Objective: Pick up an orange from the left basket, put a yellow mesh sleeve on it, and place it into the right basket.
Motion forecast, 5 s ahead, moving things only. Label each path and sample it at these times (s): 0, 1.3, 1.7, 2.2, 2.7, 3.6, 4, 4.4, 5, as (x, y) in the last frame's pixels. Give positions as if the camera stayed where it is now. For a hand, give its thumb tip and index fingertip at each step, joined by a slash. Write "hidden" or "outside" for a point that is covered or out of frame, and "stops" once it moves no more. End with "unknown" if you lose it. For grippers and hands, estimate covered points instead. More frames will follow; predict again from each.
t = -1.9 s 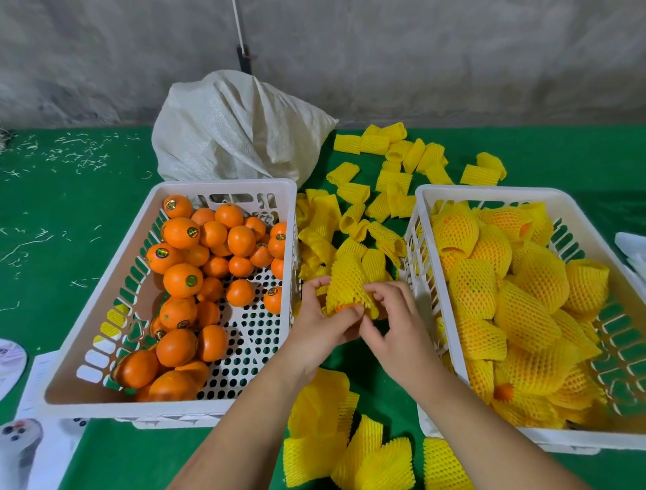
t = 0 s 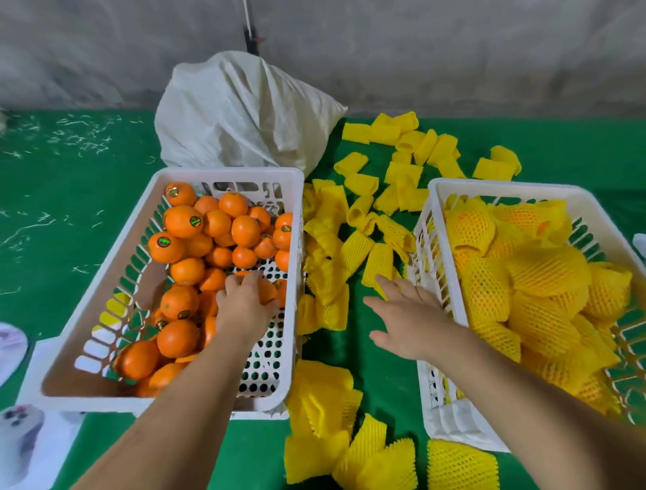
orange: (262, 290) (360, 305) (369, 320) (356, 294) (355, 300) (354, 290) stops
yellow mesh sleeve: (378, 265) (364, 271) (360, 278) (371, 274) (363, 275) (365, 280) (370, 283) (361, 287) (358, 283)
left hand: (278, 295)/(256, 271) (363, 294)/(360, 279) (378, 302)/(376, 287) (367, 290)/(344, 250) (375, 296)/(344, 270) (359, 271)/(350, 272) (378, 291)/(356, 274) (384, 313)/(352, 261) (375, 308)/(347, 265)
right hand: (370, 329)/(366, 291) (370, 281)/(366, 270) (365, 290)/(365, 282) (396, 281)/(392, 267) (382, 300)/(385, 287) (369, 303)/(381, 276) (392, 293)/(389, 277) (387, 299)/(386, 288) (380, 306)/(383, 309)

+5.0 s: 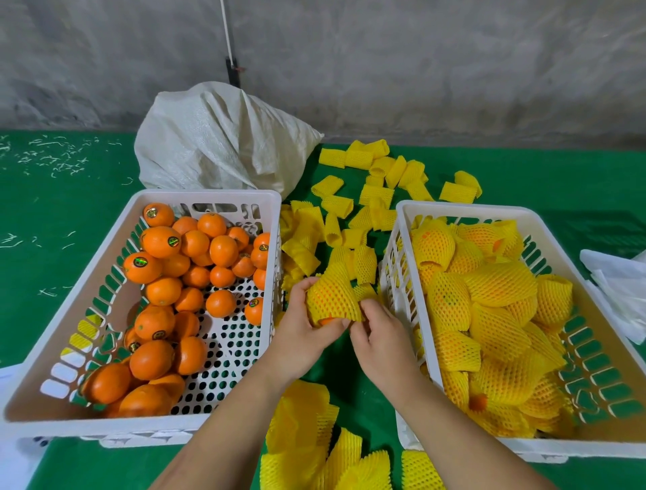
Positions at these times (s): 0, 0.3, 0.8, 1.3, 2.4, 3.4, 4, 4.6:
orange: (331, 306) (327, 298) (336, 307) (354, 334) hidden hidden hidden hidden
yellow mesh sleeve: (332, 298) (328, 293) (336, 300) (351, 328) (493, 403) stops
orange: (190, 355) (190, 355) (190, 355) (190, 355) (190, 355) (192, 359) (209, 326) (282, 327)
yellow mesh sleeve: hidden hidden hidden hidden hidden (256, 339) (306, 367) (352, 316)
left hand: (348, 321)/(321, 280) (342, 308)/(314, 275) (354, 327)/(327, 277) (365, 359)/(335, 285) (313, 336)/(316, 318) (184, 364)/(203, 326) (227, 329)/(204, 303) (303, 333)/(266, 279)
right hand: (352, 319)/(356, 322) (347, 324)/(357, 333) (352, 331)/(353, 333) (367, 322)/(366, 301) (357, 392)/(362, 334) (252, 346)/(250, 320) (317, 354)/(319, 342) (348, 316)/(357, 314)

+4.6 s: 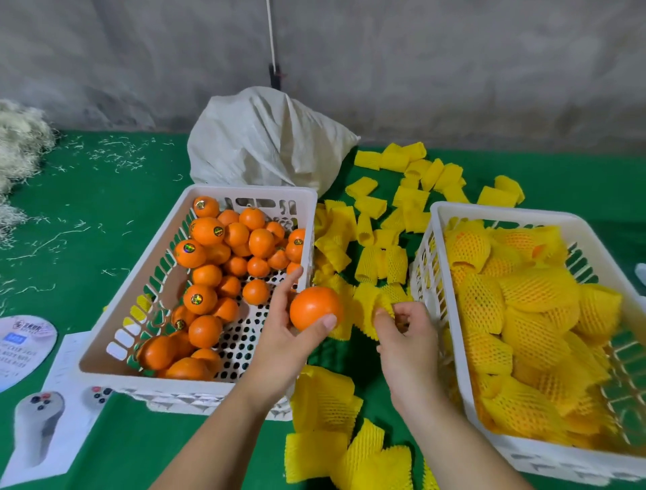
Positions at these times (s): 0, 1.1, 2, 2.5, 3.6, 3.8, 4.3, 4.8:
orange: (316, 309) (320, 315) (296, 311) (302, 310) (517, 327) (605, 370) hidden hidden
yellow mesh sleeve: (382, 308) (338, 290) (300, 292) (307, 303) (516, 323) (604, 369) (631, 401) (631, 401)
yellow mesh sleeve: (385, 470) (385, 470) (385, 470) (385, 470) (385, 470) (385, 470) (385, 470) (361, 477)
left hand: (335, 317)/(303, 267) (327, 310)/(317, 285) (311, 324)/(289, 282) (322, 328)/(291, 291) (330, 333)/(322, 296) (336, 340)/(338, 312) (317, 317)/(315, 302) (277, 375)/(263, 368)
right hand: (378, 308)/(387, 307) (346, 321)/(348, 311) (324, 343)/(330, 306) (331, 342)/(331, 331) (467, 329)/(535, 293) (557, 382)/(645, 357) (491, 355)/(506, 321) outside/(347, 428)

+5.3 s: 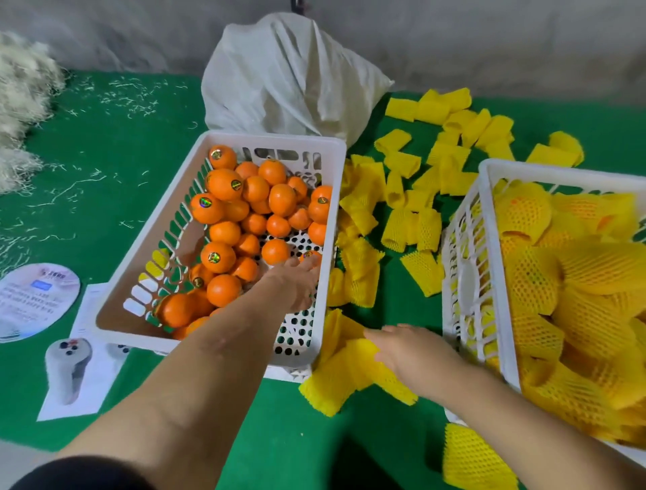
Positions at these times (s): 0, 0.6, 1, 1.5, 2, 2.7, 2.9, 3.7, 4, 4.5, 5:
orange: (312, 260) (301, 258) (363, 252) (384, 272) (396, 279) (412, 303) (418, 319) (409, 292) (388, 278) (388, 278) (390, 270)
yellow mesh sleeve: (384, 369) (433, 324) (425, 274) (406, 286) (430, 271) (412, 265) (401, 270) (402, 260) (402, 258) (391, 267) (386, 260)
left hand: (301, 297)/(319, 258) (306, 271)/(295, 241) (382, 272)/(348, 222) (402, 298)/(375, 243) (404, 289)/(389, 261) (424, 309)/(415, 277) (426, 326)/(425, 297) (413, 295)/(397, 266) (399, 280)/(379, 253) (393, 289)/(386, 261) (401, 284)/(388, 251)
right hand: (374, 352)/(366, 332) (433, 260)/(419, 278) (458, 253)/(463, 233) (418, 289)/(409, 269) (448, 266)/(435, 258) (416, 269)/(432, 281) (407, 292)/(399, 283) (418, 273)/(416, 267) (431, 265)/(427, 258) (412, 296)/(405, 275) (424, 279)/(414, 249)

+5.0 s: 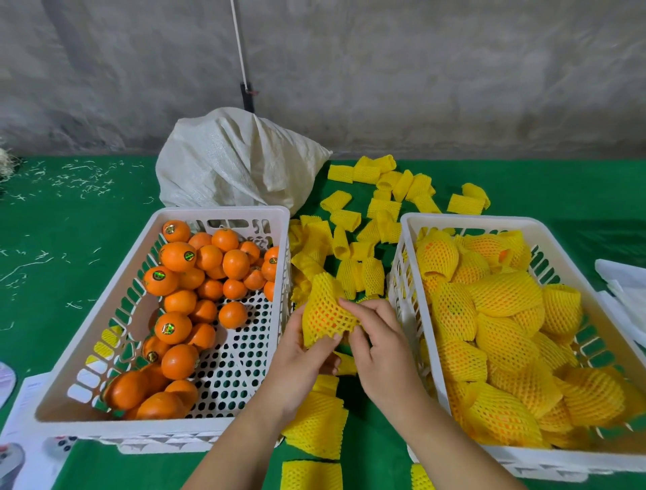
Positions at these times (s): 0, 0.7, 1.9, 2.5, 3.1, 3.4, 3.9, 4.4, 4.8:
orange: (327, 319) (339, 297) hidden hidden hidden hidden hidden hidden hidden
yellow mesh sleeve: (327, 310) (339, 294) (444, 226) (449, 226) stops
orange: (233, 315) (233, 315) (233, 315) (233, 315) (233, 315) (233, 315) (235, 327) (258, 268) (316, 314)
yellow mesh sleeve: (344, 365) (344, 365) (344, 365) (344, 365) (344, 365) (344, 365) (322, 359) (324, 315) (343, 308)
left hand: (339, 331)/(326, 303) (338, 315)/(325, 273) (327, 317)/(334, 334) (330, 331)/(319, 340) (310, 304)/(301, 266) (281, 265)/(276, 248) (232, 331)/(237, 305) (284, 268)/(257, 254) (300, 281)/(314, 282)
right hand: (356, 324)/(345, 298) (332, 309)/(349, 274) (445, 232)/(456, 225) (412, 239)/(437, 228) (366, 280)/(367, 236) (340, 381)/(334, 374) (330, 377)/(313, 352) (331, 300)/(326, 298) (360, 308)/(358, 299)

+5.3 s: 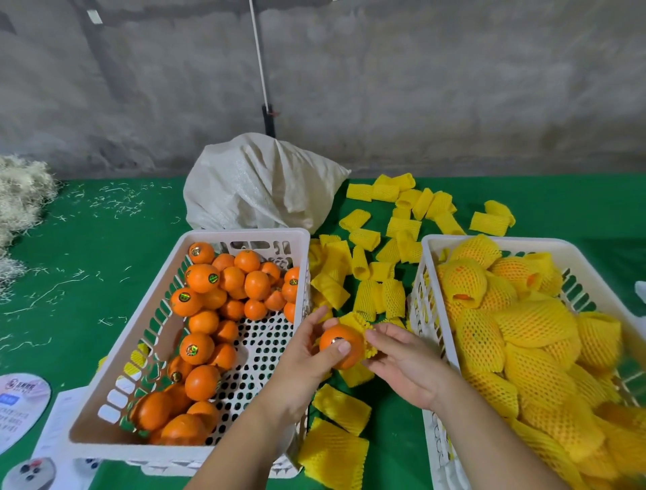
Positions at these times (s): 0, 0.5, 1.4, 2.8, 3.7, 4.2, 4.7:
orange: (341, 346) (347, 347) (338, 338) (347, 334) (426, 326) hidden hidden
yellow mesh sleeve: (361, 331) (373, 336) (359, 317) (346, 328) (422, 324) (507, 399) hidden
left hand: (356, 343)/(332, 308) (354, 343)/(347, 320) (341, 327)/(327, 303) (368, 353)/(332, 311) (352, 352)/(336, 307) unknown
right hand: (365, 332)/(358, 330) (374, 331)/(377, 331) (362, 345)/(359, 335) (367, 351)/(367, 330) (401, 356)/(436, 306) (520, 427)/(520, 349) (429, 380)/(443, 333)

